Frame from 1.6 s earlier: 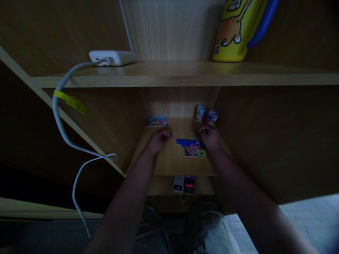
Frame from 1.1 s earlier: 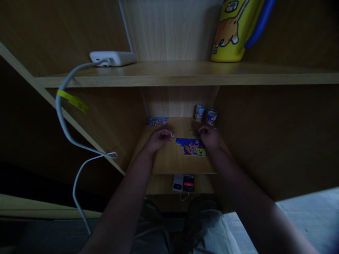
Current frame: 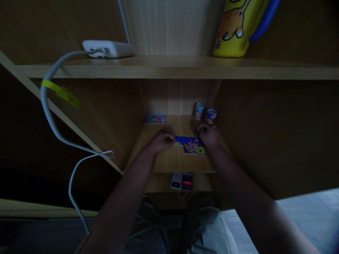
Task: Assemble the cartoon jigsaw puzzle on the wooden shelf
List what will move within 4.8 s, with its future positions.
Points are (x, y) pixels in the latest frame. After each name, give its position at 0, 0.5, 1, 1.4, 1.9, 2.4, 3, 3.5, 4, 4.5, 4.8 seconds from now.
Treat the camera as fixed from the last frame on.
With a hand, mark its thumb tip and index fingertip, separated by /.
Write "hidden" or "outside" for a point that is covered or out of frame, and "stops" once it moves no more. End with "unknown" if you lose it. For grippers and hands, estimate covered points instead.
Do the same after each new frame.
left hand: (178, 141)/(175, 143) (179, 145)/(177, 143) (177, 143)/(178, 141) (176, 142)/(177, 143) (176, 141)/(178, 144) (163, 132)/(162, 129) (166, 133)/(169, 129) (169, 133)/(167, 135) (171, 137)/(169, 137) (168, 133)/(172, 133) (183, 144)/(187, 143)
right hand: (202, 129)/(197, 130) (201, 129)/(197, 130) (201, 129)/(197, 130) (201, 129)/(197, 130) (201, 129)/(197, 130) (202, 129)/(198, 130) (202, 129)/(197, 130) (202, 128)/(197, 130) (202, 129)/(198, 130) (209, 125)/(204, 126) (221, 123)/(218, 124)

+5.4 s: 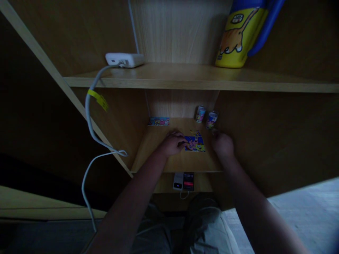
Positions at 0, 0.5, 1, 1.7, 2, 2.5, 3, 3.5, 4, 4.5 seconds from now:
small yellow puzzle piece: hidden hidden (193, 138) (176, 141) (177, 141) (177, 141) (178, 141) (178, 141) (178, 141) (177, 143)
left hand: (186, 144)/(188, 143) (183, 141)/(187, 141) (178, 134)/(179, 134) (177, 142)/(175, 144) (176, 143)/(174, 145) (176, 143)/(176, 142) (176, 144)/(178, 144) (178, 143)/(178, 144) (177, 142)/(178, 143) (178, 141)/(177, 139)
right hand: (214, 136)/(212, 136) (215, 146)/(213, 147) (193, 141)/(194, 143) (192, 138)/(190, 138) (190, 140)/(188, 139) (189, 140)/(189, 142) stops

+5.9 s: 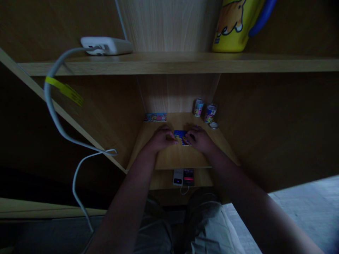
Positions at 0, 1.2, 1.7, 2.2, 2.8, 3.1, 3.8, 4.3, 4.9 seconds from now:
left hand: (178, 143)/(175, 140) (178, 141)/(175, 139) (178, 141)/(175, 140) (179, 141)/(176, 140) (166, 131)/(167, 130) (161, 131)/(161, 130) (168, 133)/(169, 134) unknown
right hand: (186, 136)/(187, 138) (186, 135)/(187, 139) (186, 135)/(187, 139) (186, 136)/(187, 139) (186, 136)/(187, 138) (191, 129)/(192, 134) (204, 121)/(200, 127) (203, 123)/(201, 129) (192, 127)/(192, 129)

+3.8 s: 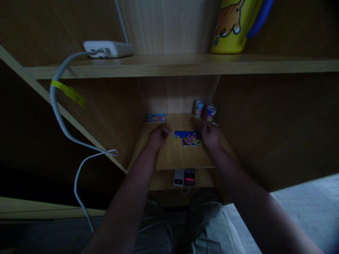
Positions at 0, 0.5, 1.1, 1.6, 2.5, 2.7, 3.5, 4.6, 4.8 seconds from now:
partly assembled blue cartoon puzzle: (189, 138) (189, 138) (187, 138) (187, 138) (182, 135) (182, 132) (179, 127) (179, 126) (187, 127)
right hand: (204, 122)/(200, 128) (204, 123)/(202, 129) (193, 128)/(192, 130) (191, 128)/(190, 126) (199, 129)/(201, 134) (197, 131)/(200, 137) (202, 129)/(204, 134) (188, 129)/(185, 133) (193, 129)/(194, 131)

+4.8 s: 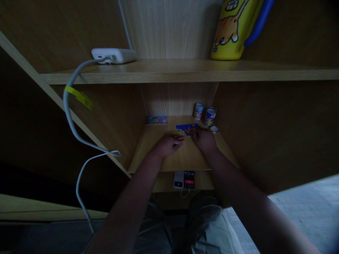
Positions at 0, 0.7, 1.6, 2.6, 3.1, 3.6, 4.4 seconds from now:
left hand: (182, 145)/(186, 144) (174, 137)/(178, 135) (160, 132)/(162, 130) (160, 133)/(163, 130) (156, 133)/(156, 134) unknown
right hand: (194, 132)/(194, 134) (190, 135)/(191, 133) (192, 133)/(193, 133) (193, 131)/(194, 132) (199, 128)/(196, 131) stops

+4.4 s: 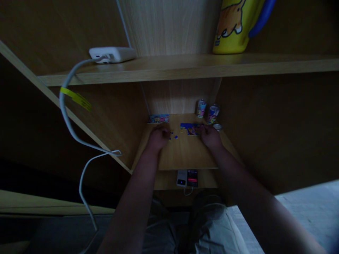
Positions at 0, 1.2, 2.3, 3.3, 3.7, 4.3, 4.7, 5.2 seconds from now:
small multicolored puzzle piece: (170, 138) (171, 136) hidden (180, 133) stops
left hand: (167, 134)/(169, 135) (170, 139)/(172, 138) (170, 130)/(171, 131) (179, 134)/(180, 135) stops
right hand: (202, 126)/(198, 129) (202, 126)/(198, 129) (200, 127)/(197, 130) (199, 127)/(197, 130) (194, 131)/(193, 132) (188, 138)/(184, 130) stops

